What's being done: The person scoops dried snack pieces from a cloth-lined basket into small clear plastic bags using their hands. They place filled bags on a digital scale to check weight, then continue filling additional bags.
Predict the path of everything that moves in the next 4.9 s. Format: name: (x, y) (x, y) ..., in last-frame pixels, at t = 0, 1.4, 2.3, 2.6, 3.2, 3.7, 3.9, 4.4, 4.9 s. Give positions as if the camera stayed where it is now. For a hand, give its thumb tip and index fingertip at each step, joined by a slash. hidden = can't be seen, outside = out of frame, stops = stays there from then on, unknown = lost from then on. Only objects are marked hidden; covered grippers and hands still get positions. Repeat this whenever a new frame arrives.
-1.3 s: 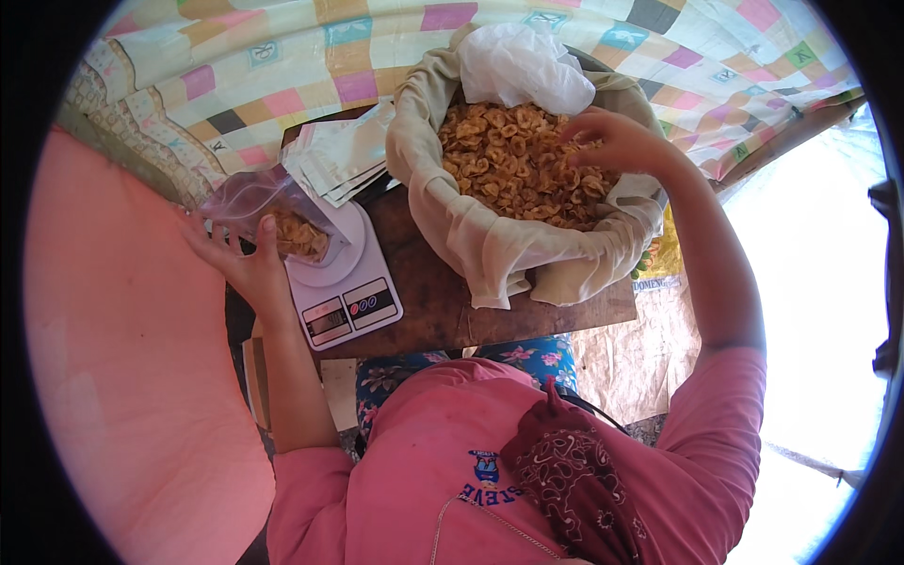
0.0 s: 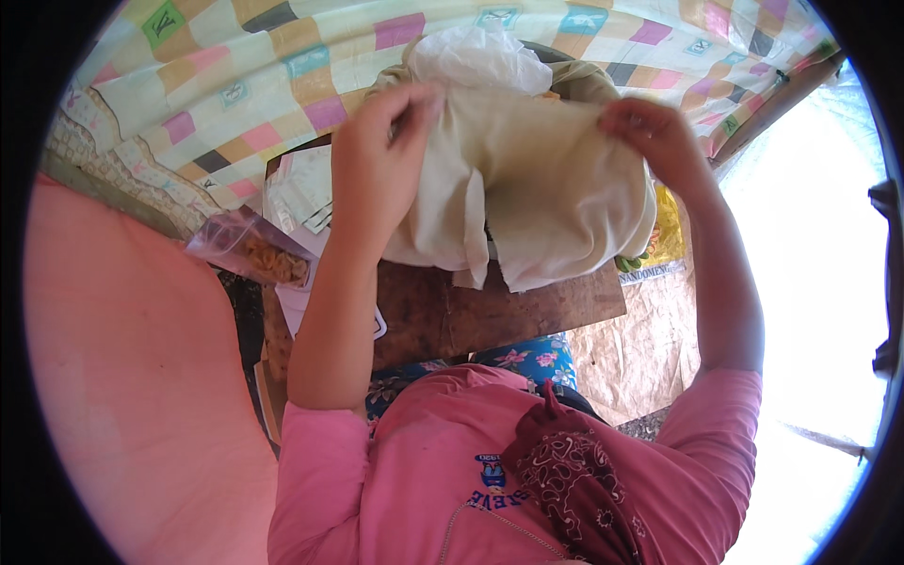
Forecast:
beige basket liner cloth: (516, 184) (496, 252) stops
small handful of banana chips: hidden (513, 123) (500, 128) (491, 130) (476, 132) (461, 148) (464, 147) (456, 141) (451, 135)
left hand: (439, 112)/(432, 104) (509, 121)/(513, 114) (487, 131)/(490, 129) (482, 126)/(486, 122) (472, 116)/(482, 109) (464, 118)/(470, 120) (469, 118)/(480, 124) (434, 107)/(462, 116) (419, 97)/(459, 104)
right hand: (603, 122)/(599, 119) (526, 135)/(530, 135) (514, 128)/(504, 118) (516, 124)/(502, 106) (490, 115)/(484, 97) (532, 177)/(534, 161) (517, 141)/(529, 137) (526, 157)/(529, 143) (464, 135)/(456, 116)

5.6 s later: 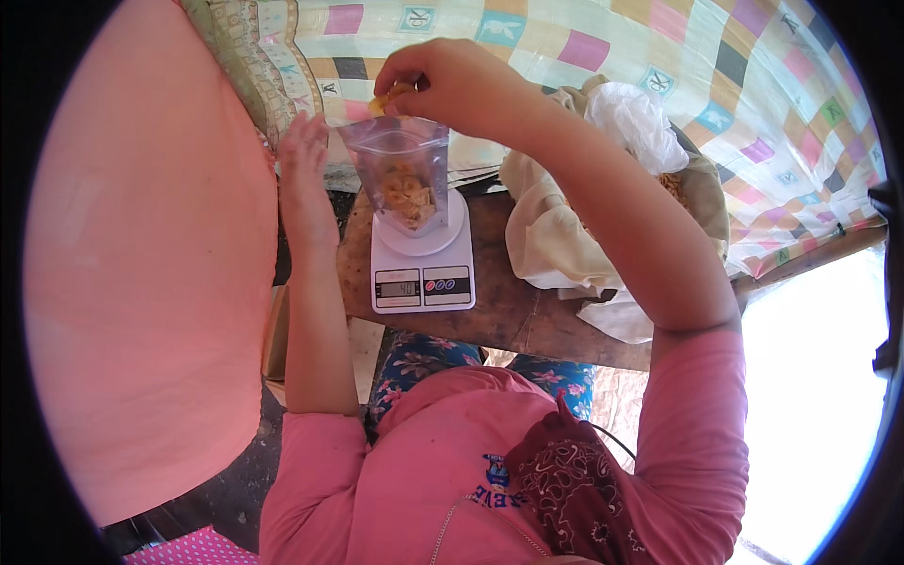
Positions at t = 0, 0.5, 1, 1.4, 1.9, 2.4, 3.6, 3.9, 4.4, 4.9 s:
left hand: (286, 136)/(303, 110) (335, 145)/(347, 125) (340, 166)/(345, 149) (314, 178)/(293, 139) (580, 299)/(611, 260) (570, 296)/(591, 282) (288, 175)/(288, 144) (425, 208)/(403, 153) (602, 200)/(615, 199) (605, 175)/(605, 174)
right hand: (388, 108)/(384, 93) (438, 117)/(435, 101) (475, 142)/(474, 125) (637, 259)/(663, 237) (636, 186)/(630, 173) (638, 189)/(624, 177) (493, 68)/(484, 63) (630, 224)/(637, 216) (655, 212)/(661, 200) (652, 196)/(648, 186)

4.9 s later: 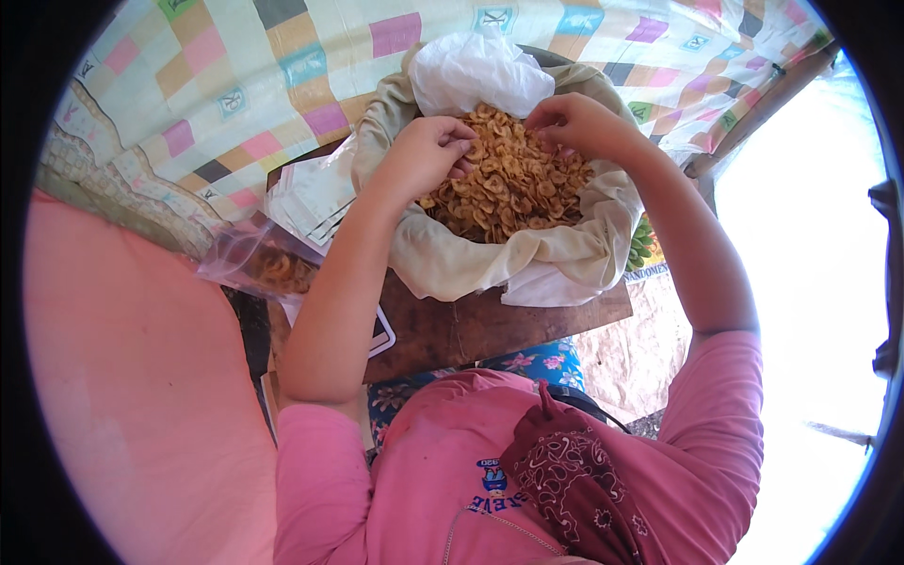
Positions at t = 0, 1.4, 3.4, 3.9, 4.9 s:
left hand: (466, 146)/(470, 143) (469, 134)/(473, 123) (469, 124)/(478, 121) (462, 118)/(468, 112) (466, 164)/(455, 151)
right hand: (532, 138)/(526, 128) (548, 183)/(544, 177) (485, 136)/(482, 124) (491, 126)/(488, 118) (512, 115)/(517, 115)

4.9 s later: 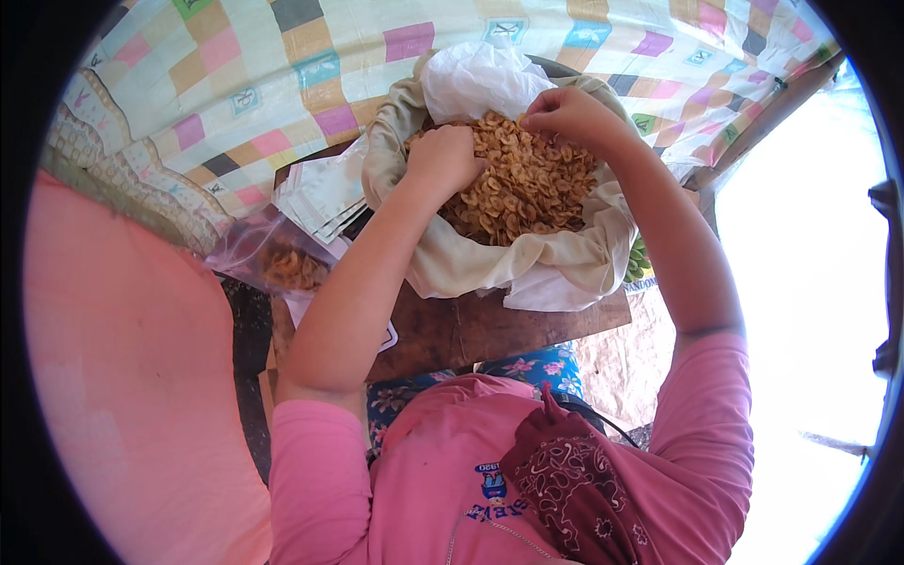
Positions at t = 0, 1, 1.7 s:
few banana chips: hidden (484, 118) (479, 148)
left hand: (473, 170)/(463, 157) (476, 102)/(479, 98) (486, 122)/(497, 128)
right hand: (520, 124)/(525, 124) (546, 136)/(544, 135) (551, 139)/(560, 136)

